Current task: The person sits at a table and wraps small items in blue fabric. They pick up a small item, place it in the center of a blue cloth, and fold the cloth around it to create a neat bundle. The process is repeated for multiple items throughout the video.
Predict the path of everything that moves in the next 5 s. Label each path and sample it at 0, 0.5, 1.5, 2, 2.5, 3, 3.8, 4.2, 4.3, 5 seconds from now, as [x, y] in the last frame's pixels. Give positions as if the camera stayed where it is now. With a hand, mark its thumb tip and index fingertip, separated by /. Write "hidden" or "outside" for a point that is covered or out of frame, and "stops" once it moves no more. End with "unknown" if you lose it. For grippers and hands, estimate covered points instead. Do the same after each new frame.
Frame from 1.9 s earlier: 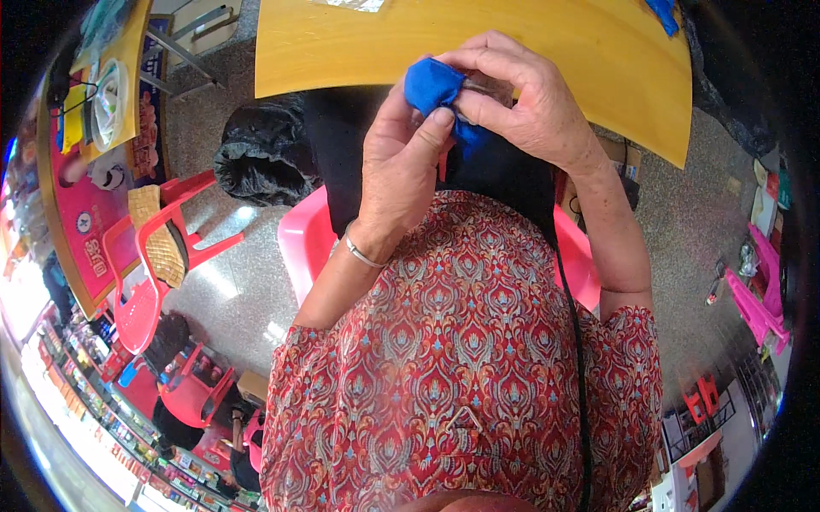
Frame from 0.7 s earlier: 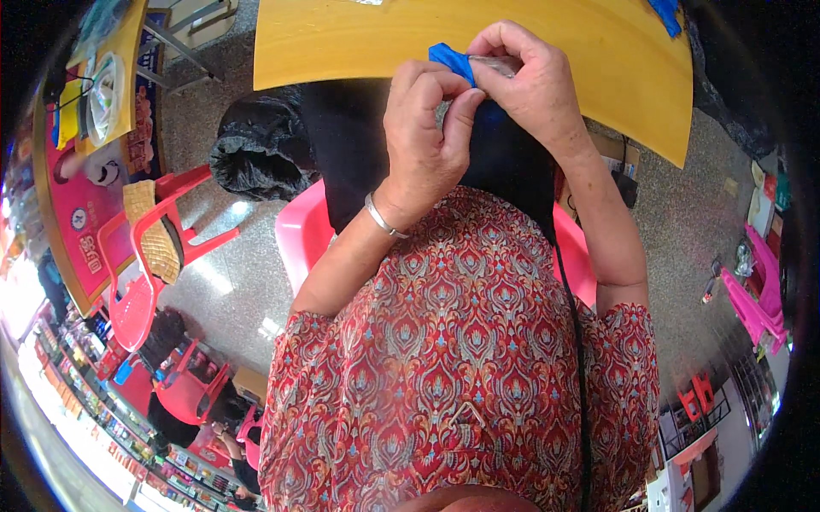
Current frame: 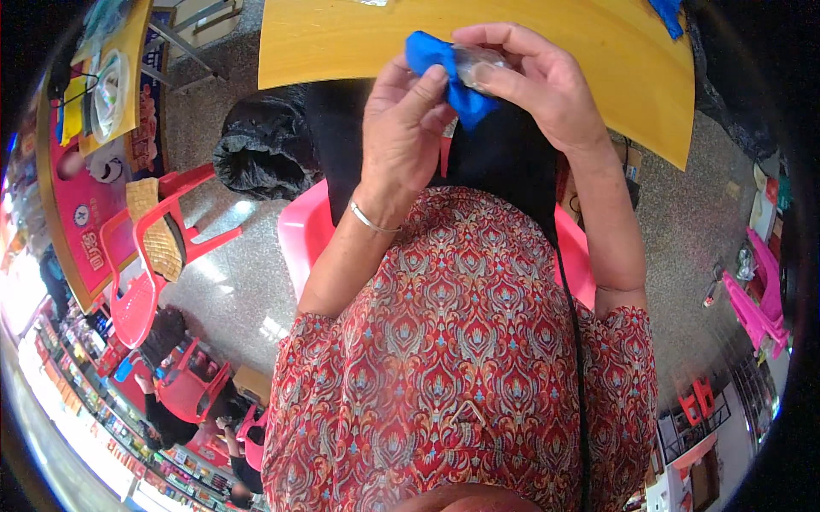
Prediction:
blue fabric pouch: [445, 74] [449, 79] [437, 127] [422, 95] [420, 102] [415, 103] [441, 120] [448, 115] [445, 120] [423, 101]
small clear plastic packet of filling: [479, 67] [498, 69] [465, 105] [469, 81] [456, 108] [445, 110] [473, 88] [476, 91] [471, 97] hidden
left hand: [434, 72]/[432, 55] [455, 87]/[442, 63] [426, 76]/[468, 87] [430, 98]/[437, 70] [397, 91]/[402, 78] [389, 88]/[399, 71] [416, 103]/[430, 81] [426, 92]/[415, 60] [421, 87]/[412, 67] [402, 72]/[399, 64]
right hand: [479, 71]/[465, 38] [480, 75]/[481, 49] [464, 118]/[441, 76] [450, 112]/[453, 60] [448, 131]/[446, 104] [450, 132]/[444, 98] [455, 101]/[451, 78] [464, 102]/[449, 84] [460, 105]/[444, 81] [442, 152]/[440, 93]

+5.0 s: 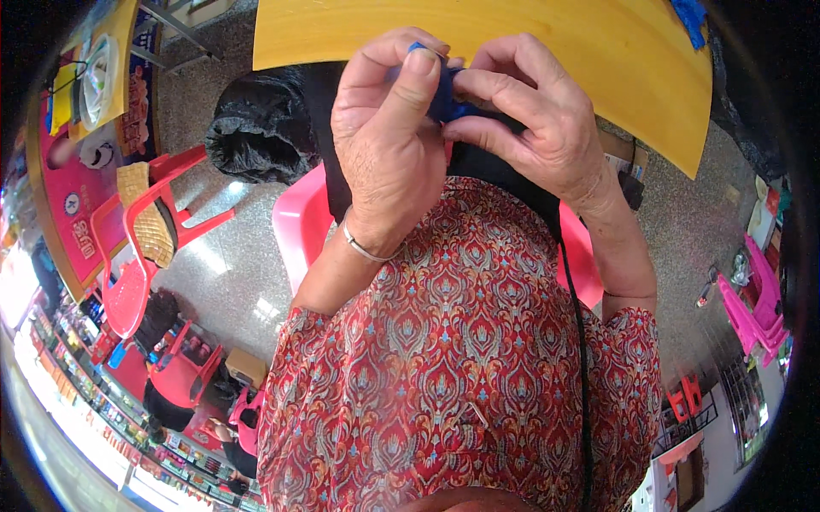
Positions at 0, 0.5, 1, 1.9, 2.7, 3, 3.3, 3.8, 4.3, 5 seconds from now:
blue fabric pouch: [441, 90] [414, 52] [428, 69] [447, 65] [436, 72] [432, 73] [434, 70] [443, 61] [452, 59] [470, 45]
small clear plastic packet of filling: hidden hidden [456, 85] [475, 65] [463, 89] [456, 91] [446, 91] [460, 76] [463, 71] hidden
left hand: [421, 57]/[417, 47] [410, 59]/[417, 24] [402, 60]/[432, 27] [436, 69]/[450, 17] [446, 70]/[447, 48] [446, 76]/[442, 49] [463, 86]/[447, 50] [451, 53]/[453, 52] [459, 69]/[463, 56] [472, 42]/[461, 27]
right hand: [457, 146]/[459, 82] [458, 112]/[442, 57] [470, 97]/[451, 69] [467, 74]/[464, 36] [498, 95]/[480, 46] [486, 92]/[477, 74] [490, 87]/[488, 81] [488, 78]/[493, 71] [492, 76]/[495, 68] [497, 68]/[495, 62]

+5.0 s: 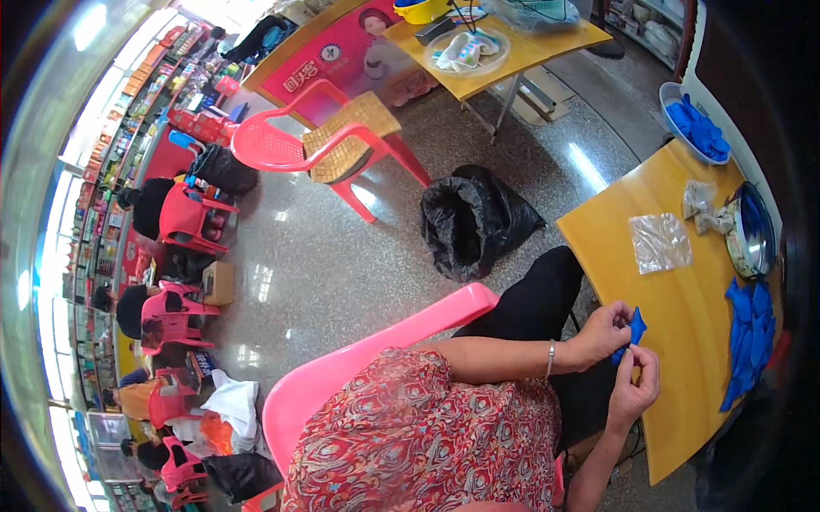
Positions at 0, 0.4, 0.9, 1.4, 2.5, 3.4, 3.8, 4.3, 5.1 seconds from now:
blue fabric pouch: [633, 333] [632, 330] [635, 332] [631, 335] [640, 345] [622, 339] [624, 338] [628, 338] [622, 357]
left hand: [633, 331]/[636, 319] [630, 318]/[641, 291] [628, 316]/[641, 301] [632, 331]/[637, 314] [636, 346]/[646, 321] [623, 330]/[627, 310] [623, 332]/[630, 314] [627, 349]/[633, 333] [618, 367]/[623, 344]
right hand: [633, 353]/[636, 351] [635, 349]/[642, 344] [635, 354]/[645, 349] [637, 354]/[647, 348] [650, 357]/[656, 349] [629, 360]/[639, 360] [615, 363]/[634, 359] [627, 363]/[635, 365] [648, 341]/[645, 332]

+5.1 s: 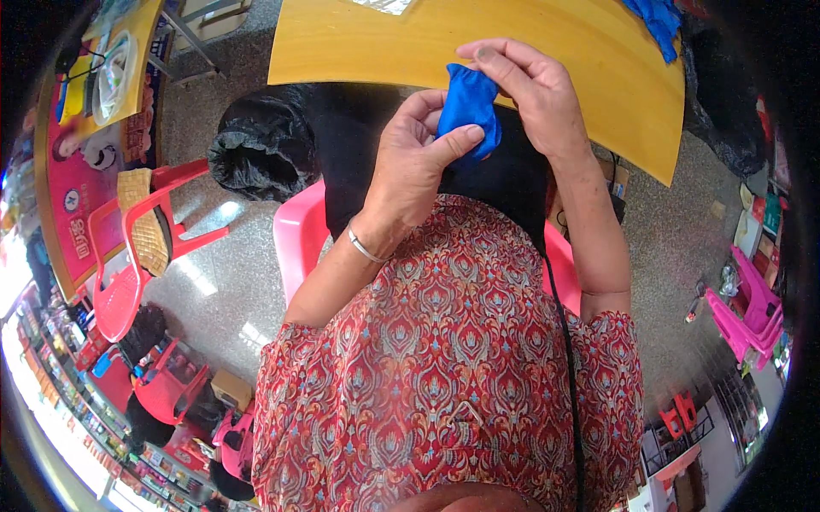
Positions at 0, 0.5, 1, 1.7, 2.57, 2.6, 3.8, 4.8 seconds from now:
blue fabric pouch: [469, 110] [471, 98] [482, 101] [464, 100] [539, 81] [541, 78] [473, 105] [489, 123]
left hand: [476, 124]/[460, 94] [477, 131]/[475, 118] [465, 107]/[468, 104] [445, 102]/[449, 85] [388, 77]/[402, 75] [395, 78]/[408, 75] [473, 94]/[475, 68] [464, 100]/[500, 77]
right hand: [477, 64]/[464, 58] [483, 63]/[474, 52] [484, 56]/[476, 50] [488, 109]/[483, 73] [559, 93]/[553, 77] [561, 92]/[556, 77] [503, 136]/[503, 108] [504, 177]/[510, 125]

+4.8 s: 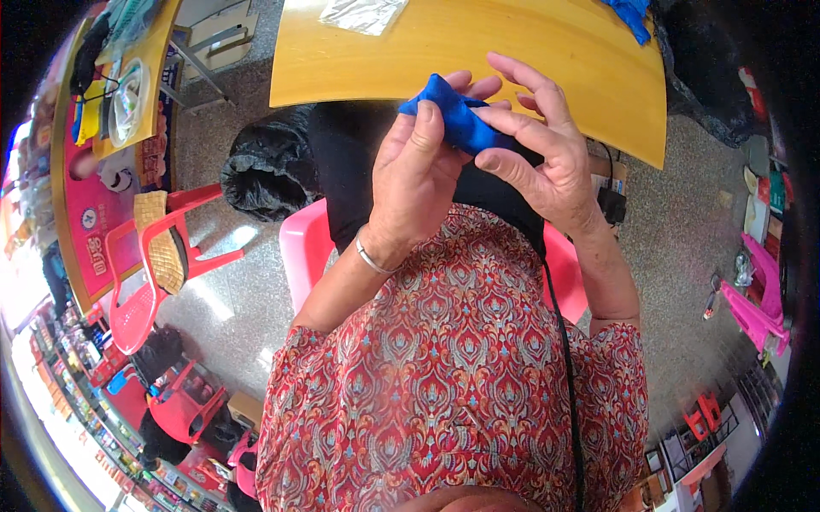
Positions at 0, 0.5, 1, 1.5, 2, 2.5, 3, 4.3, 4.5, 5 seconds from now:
blue fabric pouch: [456, 118] [432, 104] [429, 101] [453, 102] [510, 76] [526, 71] [483, 79] [461, 98] [460, 104] [491, 104]
small clear plastic packet of filling: hidden hidden hidden hidden hidden [527, 53] [455, 73] hidden hidden hidden
left hand: [427, 98]/[464, 76] [418, 94]/[437, 73] [414, 84]/[428, 69] [404, 75]/[429, 70] [385, 102]/[412, 99] [422, 93]/[430, 88] [462, 88]/[461, 82] [433, 84]/[430, 81] [424, 93]/[416, 71] [444, 117]/[448, 90]
right hand: [477, 166]/[477, 117] [463, 136]/[472, 87] [462, 122]/[466, 102] [460, 124]/[468, 101] [519, 81]/[523, 70] [535, 77]/[539, 69] [503, 102]/[490, 85] [476, 137]/[469, 107] [480, 142]/[477, 117] [509, 130]/[506, 109]

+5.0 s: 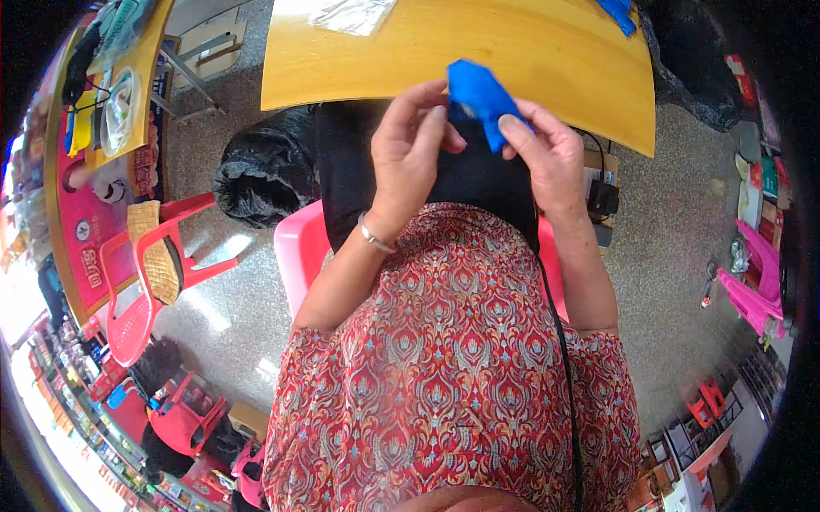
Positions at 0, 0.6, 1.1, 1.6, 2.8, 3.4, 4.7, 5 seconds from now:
blue fabric pouch: [482, 100] [533, 88] [500, 111] [469, 114] [455, 110] [467, 120] [456, 120] [459, 130]
left hand: [436, 114]/[438, 87] [415, 105]/[417, 96] [477, 113]/[482, 71] [464, 120]/[453, 89] [460, 116]/[457, 74] [475, 127]/[465, 94] [419, 97]/[461, 98] [432, 105]/[471, 112]
right hand: [501, 124]/[497, 104] [551, 92]/[543, 89] [537, 101]/[523, 108] [487, 145]/[490, 93] [463, 160]/[467, 110] [500, 131]/[482, 102] [485, 138]/[486, 122] [479, 125]/[484, 110]

